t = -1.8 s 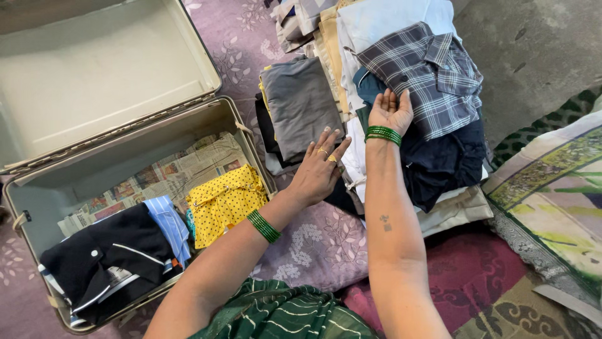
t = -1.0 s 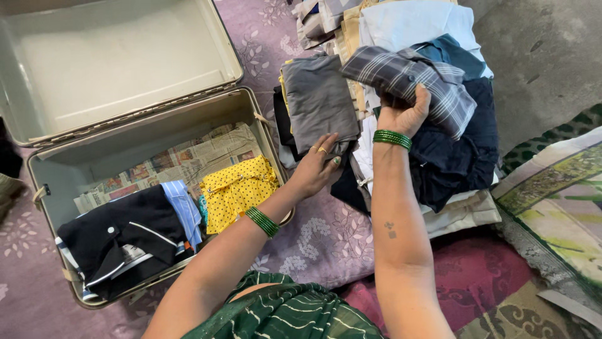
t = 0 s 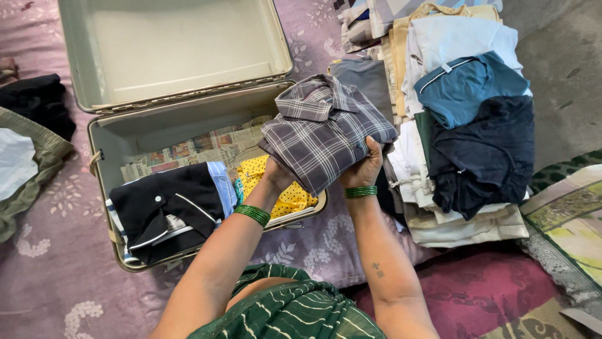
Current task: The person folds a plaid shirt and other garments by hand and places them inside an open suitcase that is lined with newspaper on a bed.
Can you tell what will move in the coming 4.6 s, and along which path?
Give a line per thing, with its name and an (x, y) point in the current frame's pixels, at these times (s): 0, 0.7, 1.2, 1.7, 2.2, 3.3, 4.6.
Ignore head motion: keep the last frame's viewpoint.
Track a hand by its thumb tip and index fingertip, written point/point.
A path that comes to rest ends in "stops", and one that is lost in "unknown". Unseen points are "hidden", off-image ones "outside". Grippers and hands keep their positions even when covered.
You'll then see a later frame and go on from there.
grey plaid shirt: (326, 132) (282, 164) (252, 167) (199, 179) (147, 208) (166, 208) (160, 206)
left hand: (288, 145)/(300, 140) (238, 141)/(263, 136) (161, 148)/(206, 132) (110, 194)/(137, 174) (47, 248)/(94, 210) (99, 225)/(103, 223) (256, 178)/(256, 149)
right hand: (370, 138)/(356, 123) (330, 138)/(309, 138) (306, 137)/(267, 138) (277, 140)/(241, 151) (224, 143)/(180, 163) (207, 133)/(200, 135) (261, 169)/(260, 150)

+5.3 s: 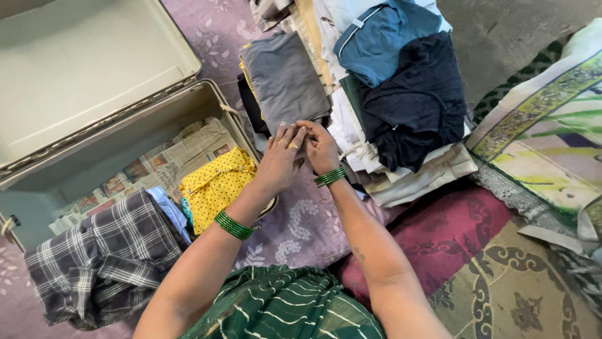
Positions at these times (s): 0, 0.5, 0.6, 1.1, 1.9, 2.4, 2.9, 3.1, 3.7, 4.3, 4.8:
teal t-shirt: (381, 40) (381, 40) (381, 40) (381, 40) (386, 39) (383, 38) (337, 69) (316, 91) (281, 116) (229, 166) (215, 194)
left hand: (300, 160)/(302, 128) (331, 162)/(337, 131) (332, 162)/(341, 130) (337, 155)/(346, 125) (334, 154)/(342, 123) (332, 152)/(338, 121) (318, 129)/(319, 122) (295, 120)/(314, 120) (273, 139)/(267, 129) (201, 198)/(198, 180) (187, 211)/(173, 192)
right hand: (304, 133)/(300, 123) (354, 131)/(353, 116) (359, 127)/(357, 114) (364, 92)/(372, 74) (387, 64)/(387, 71) (386, 55)/(385, 46) (360, 86)/(350, 67) (342, 105)/(330, 88) (311, 133)/(301, 117) (291, 125)/(271, 122) (251, 182)/(237, 153)

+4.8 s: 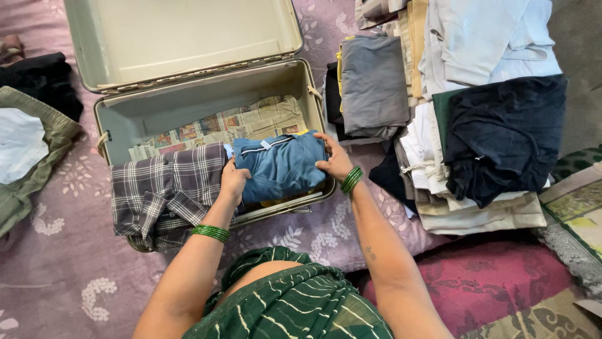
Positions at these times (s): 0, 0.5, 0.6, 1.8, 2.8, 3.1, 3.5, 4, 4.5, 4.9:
folded grey garment: (373, 85) (373, 85) (373, 85) (373, 85) (373, 85) (373, 85) (373, 85) (377, 76) (378, 69) (377, 71)
left hand: (249, 174)/(241, 152) (251, 183)/(233, 149) (252, 181)/(241, 146) (289, 197)/(272, 153) (302, 180)/(294, 147) (344, 175)/(348, 143) (350, 155)/(354, 129) (345, 127)/(340, 119) (340, 123)/(344, 121) (342, 118)/(346, 117)
right hand: (317, 166)/(314, 135) (312, 176)/(302, 155) (309, 172)/(301, 153) (302, 197)/(281, 154) (329, 170)/(328, 159) (372, 146)/(371, 142) (363, 131)/(356, 133) (370, 113)/(364, 118) (377, 105)/(368, 115) (377, 114)/(365, 121)

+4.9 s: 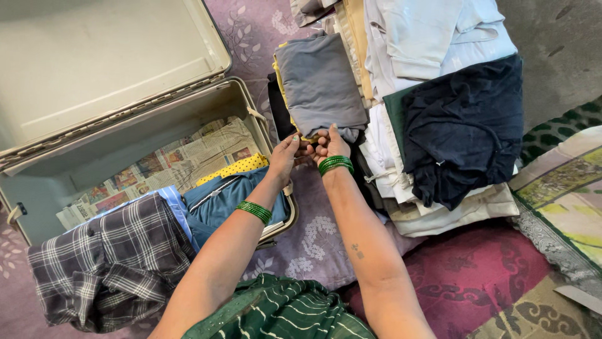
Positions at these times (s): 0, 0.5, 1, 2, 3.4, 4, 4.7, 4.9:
folded grey garment: (320, 85) (319, 86) (322, 89) (340, 194) (325, 219) stops
plain yellow t-shirt: (283, 91) (283, 91) (283, 91) (283, 91) (283, 91) (318, 96) (318, 89) (321, 90)
left hand: (295, 137)/(301, 133) (307, 131)/(307, 134) (313, 137)/(310, 137) (316, 166)/(315, 154) (312, 172)/(313, 153) (299, 154)/(307, 143) (281, 149)/(293, 139) (269, 150)/(286, 141)
right hand: (335, 123)/(322, 133) (329, 132)/(313, 146) (336, 115)/(331, 111) (346, 228)/(349, 211) (349, 174)/(352, 161) (341, 132)/(340, 133) (341, 98)/(343, 82) (346, 86)/(341, 62)

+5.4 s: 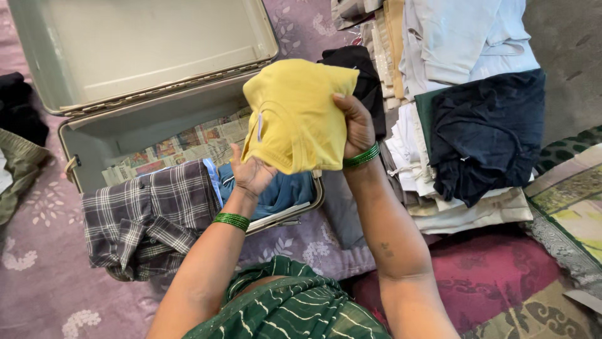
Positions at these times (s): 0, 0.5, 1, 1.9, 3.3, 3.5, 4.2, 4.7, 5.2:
grey plaid shirt: (149, 218) (149, 218) (149, 218) (149, 218) (149, 218) (152, 217) (169, 217) (167, 233) (162, 219)
plain yellow t-shirt: (299, 115) (259, 175) (257, 188) (252, 184) (262, 178) stops
left hand: (227, 142)/(266, 126) (216, 186)/(206, 159) (216, 209)/(212, 172) (256, 222)/(252, 175) (175, 199)/(171, 175) (143, 201)/(127, 177) (117, 218)/(93, 190) (90, 251)/(74, 243) (102, 225)/(77, 188)
right hand: (336, 99)/(315, 82) (297, 157)/(282, 141) (295, 168)/(294, 150) (286, 204)/(257, 165) (223, 195)/(223, 173) (197, 190)/(207, 168) (191, 191)/(199, 162) (205, 230)/(191, 202) (197, 202)/(193, 191)

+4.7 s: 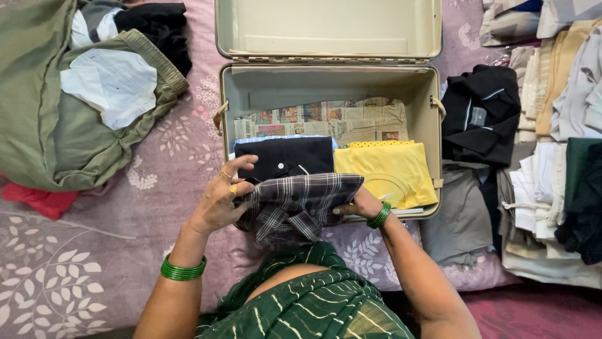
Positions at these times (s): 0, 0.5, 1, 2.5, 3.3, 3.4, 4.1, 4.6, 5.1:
grey plaid shirt: (296, 202) (285, 184) (285, 97) (291, 92) (282, 99) (282, 98) (284, 104) stops
black polo shirt with white trim: (284, 158) (284, 158) (284, 158) (284, 158) (284, 158) (284, 158) (289, 174) (298, 200) (289, 167)
left hand: (251, 202)/(250, 191) (249, 177)/(233, 133) (247, 98)/(215, 44) (260, 107)/(262, 93) (288, 133)/(278, 109) (287, 131)/(277, 108) (276, 166)/(258, 139) (259, 204)/(276, 188) (253, 150)/(243, 115)
right hand: (335, 211)/(329, 180) (329, 181)/(323, 168) (335, 104)/(334, 88) (328, 102)/(335, 79) (289, 137)/(277, 105) (288, 134)/(279, 105) (314, 155)/(321, 139) (326, 208)/(315, 169) (322, 159)/(320, 145)

